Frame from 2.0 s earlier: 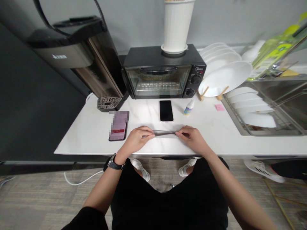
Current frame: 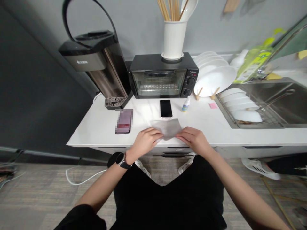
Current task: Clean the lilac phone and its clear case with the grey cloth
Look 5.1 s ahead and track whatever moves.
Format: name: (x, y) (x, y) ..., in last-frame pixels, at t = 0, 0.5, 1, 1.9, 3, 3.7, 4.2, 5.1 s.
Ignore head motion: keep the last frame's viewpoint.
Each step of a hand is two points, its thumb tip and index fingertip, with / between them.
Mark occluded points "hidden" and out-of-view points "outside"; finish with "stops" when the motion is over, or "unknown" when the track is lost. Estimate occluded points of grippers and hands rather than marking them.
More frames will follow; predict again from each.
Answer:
grey cloth: (167, 128) (165, 135) (170, 141) (167, 132) stops
small spray bottle: (186, 105) (186, 105) (186, 105) (186, 105) (181, 116) (200, 124) (198, 126) (174, 130)
small clear bottle cap: (189, 98) (189, 98) (189, 98) (189, 98) (179, 112) (187, 107) (191, 106) hidden
left hand: (160, 140)/(167, 136) (155, 147)/(164, 138) (156, 144)/(164, 142) (163, 135)/(166, 124) (183, 113)/(182, 109) (193, 109)/(191, 107) (196, 108)/(195, 105) (153, 124)/(155, 113)
right hand: (182, 140)/(176, 137) (175, 149)/(172, 132) (188, 143)/(177, 139) (176, 135)/(173, 125) (180, 118)/(179, 114) (204, 119)/(198, 119) (207, 118)/(198, 118) (174, 132)/(168, 126)

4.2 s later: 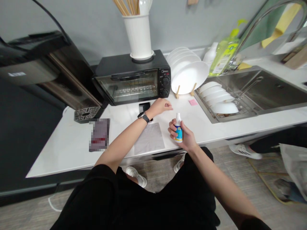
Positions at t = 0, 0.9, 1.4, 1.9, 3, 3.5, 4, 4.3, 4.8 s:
small spray bottle: (178, 128) (151, 138) (154, 135) (156, 135) (186, 109) (183, 106) stops
left hand: (174, 109)/(172, 106) (126, 137)/(125, 125) (124, 139)/(125, 126) (124, 138)/(125, 127) (136, 130)/(133, 120) (142, 121)/(138, 112) (139, 120)/(138, 106) (142, 120)/(141, 106) (141, 121)/(141, 106)
right hand: (182, 122)/(173, 123) (150, 142)/(143, 136) (150, 142)/(144, 134) (153, 142)/(145, 135) (181, 114)/(191, 99) (180, 126)/(178, 122) (148, 104)/(147, 109) (151, 103)/(150, 108) (151, 104)/(150, 108)

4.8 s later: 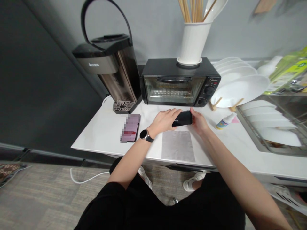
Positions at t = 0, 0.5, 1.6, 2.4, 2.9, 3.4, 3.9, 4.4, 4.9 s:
grey cloth: (177, 146) (177, 146) (177, 146) (177, 146) (177, 146) (177, 146) (178, 151) (201, 145) (201, 144)
lilac phone: (181, 119) (184, 116) (183, 111) (182, 110) (183, 114) (182, 131) (164, 140) (179, 135) (178, 131)
clear phone case: (181, 119) (185, 117) (185, 113) (184, 115) (181, 115) (178, 116) stops
left hand: (180, 125)/(184, 111) (178, 121)/(181, 103) (182, 119)/(178, 97) (181, 114)/(178, 96) (177, 119)/(181, 102) unknown

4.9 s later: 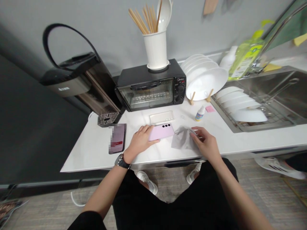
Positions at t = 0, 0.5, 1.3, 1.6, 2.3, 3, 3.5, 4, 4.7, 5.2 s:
grey cloth: (184, 139) (189, 138) (200, 136) (170, 142) (169, 146) (167, 147) (154, 145) (173, 142) (175, 141) (166, 148)
clear phone case: (162, 118) (162, 118) (164, 135) (161, 145) (162, 145) (164, 145) (167, 144) (164, 145) stops
left hand: (159, 141)/(157, 127) (162, 138)/(163, 125) (161, 139)/(161, 125) (161, 155)/(157, 135) (156, 156)/(150, 135) (157, 156)/(152, 136) (157, 155)/(154, 136) (158, 156)/(153, 135) (159, 156)/(155, 135) (156, 157)/(153, 136)
right hand: (196, 136)/(194, 129) (205, 136)/(202, 130) (211, 134)/(207, 127) (173, 144)/(167, 141) (164, 162)/(162, 146) (170, 155)/(161, 150) (151, 161)/(150, 147) (167, 156)/(168, 142) (169, 155)/(171, 141) (161, 166)/(160, 150)

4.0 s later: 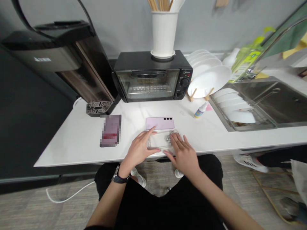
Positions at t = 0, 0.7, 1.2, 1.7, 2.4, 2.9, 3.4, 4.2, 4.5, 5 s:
grey cloth: (171, 137) (174, 136) (162, 144) (152, 144) (150, 145) (177, 137) (152, 146) (175, 136) (166, 139) (155, 146)
right hand: (169, 151)/(171, 136) (171, 150)/(174, 136) (163, 162)/(163, 144) (151, 165)/(154, 145) (152, 162)/(153, 144) (174, 150)/(175, 137) (155, 165)/(153, 149) (171, 150)/(175, 137) (159, 154)/(165, 139) (153, 167)/(153, 149)

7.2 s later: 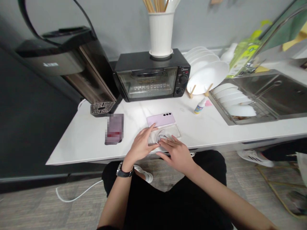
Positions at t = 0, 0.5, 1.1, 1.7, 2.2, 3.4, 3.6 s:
grey cloth: (163, 137) (175, 127) (177, 131) (156, 137) (179, 131) (157, 136) (162, 137)
right hand: (162, 154)/(161, 142) (165, 140)/(170, 129) (175, 145)/(174, 136) (154, 157)/(155, 141) (175, 143)/(178, 132) (153, 155)/(156, 137) (162, 157)/(161, 142)

